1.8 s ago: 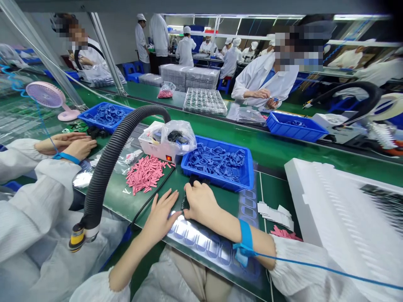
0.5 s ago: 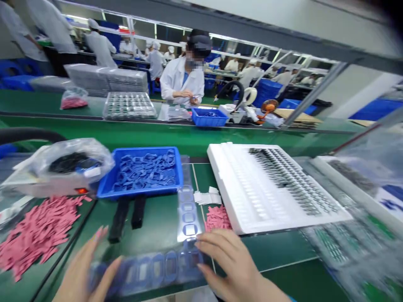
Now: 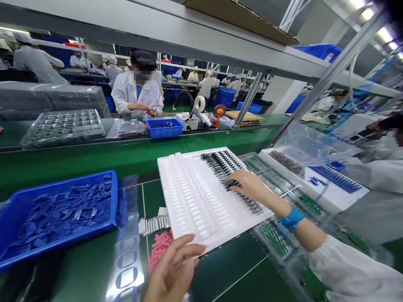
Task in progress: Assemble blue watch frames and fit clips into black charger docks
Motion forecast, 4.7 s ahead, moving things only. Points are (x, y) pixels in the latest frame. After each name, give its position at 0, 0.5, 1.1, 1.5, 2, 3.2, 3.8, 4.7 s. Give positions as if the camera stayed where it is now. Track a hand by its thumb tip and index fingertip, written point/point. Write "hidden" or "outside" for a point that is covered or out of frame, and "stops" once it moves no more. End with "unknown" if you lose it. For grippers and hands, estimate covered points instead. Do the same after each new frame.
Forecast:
stack of dark glass panels: hidden hidden (234, 191) (233, 232) (230, 231) (220, 215) (221, 214) (220, 218)
right hand: (232, 185)/(230, 181) (232, 186)/(231, 182) (235, 196)/(235, 192) (229, 186)/(226, 181) (244, 200)/(241, 197) (227, 177)/(226, 176) (226, 211)/(217, 205) (222, 172)/(220, 170)

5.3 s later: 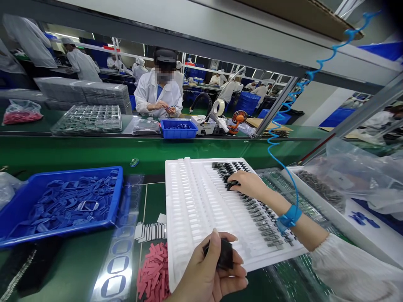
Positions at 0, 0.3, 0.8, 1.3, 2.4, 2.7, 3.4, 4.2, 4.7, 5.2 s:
stack of dark glass panels: (222, 253) (218, 256) (217, 258) (208, 249) outside outside outside outside outside outside
left hand: (220, 224)/(235, 240) (215, 224)/(231, 241) (212, 225)/(228, 243) (204, 220)/(219, 235) unknown
right hand: (232, 186)/(228, 183) (232, 184)/(228, 182) (233, 188)/(226, 187) (233, 186)/(228, 187) outside unknown

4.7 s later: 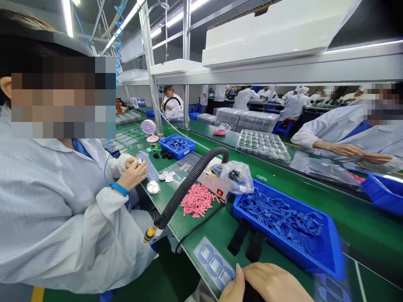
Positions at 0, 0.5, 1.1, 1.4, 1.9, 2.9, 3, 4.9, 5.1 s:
stack of dark glass panels: (251, 293) (252, 288) (263, 277) (261, 275) (259, 277) (263, 291) (263, 291) (277, 255) (278, 255)
left hand: (236, 265)/(245, 262) (234, 248)/(262, 268) (246, 254)/(269, 261) (279, 286)/(275, 267) (276, 286)/(274, 270) (281, 298)/(280, 290) (282, 298)/(280, 286) unknown

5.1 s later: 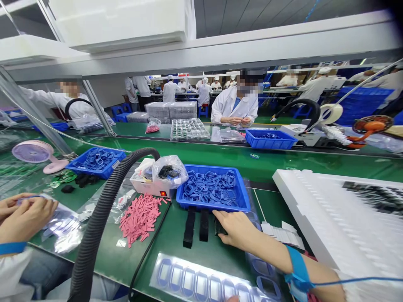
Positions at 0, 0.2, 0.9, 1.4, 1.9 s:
right hand: (221, 233)/(214, 213) (224, 233)/(215, 216) (226, 244)/(226, 219) (212, 240)/(222, 218) (210, 236)/(219, 215)

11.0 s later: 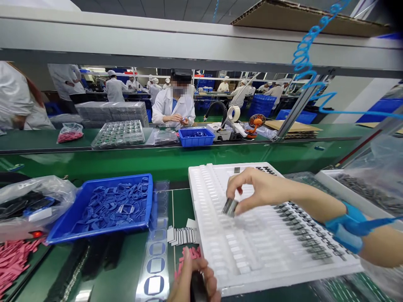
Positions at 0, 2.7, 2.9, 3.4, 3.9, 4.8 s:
stack of dark glass panels: (198, 287) hidden outside outside outside outside
right hand: (234, 214)/(230, 205) (222, 174)/(227, 173) (191, 250)/(194, 240) outside outside outside

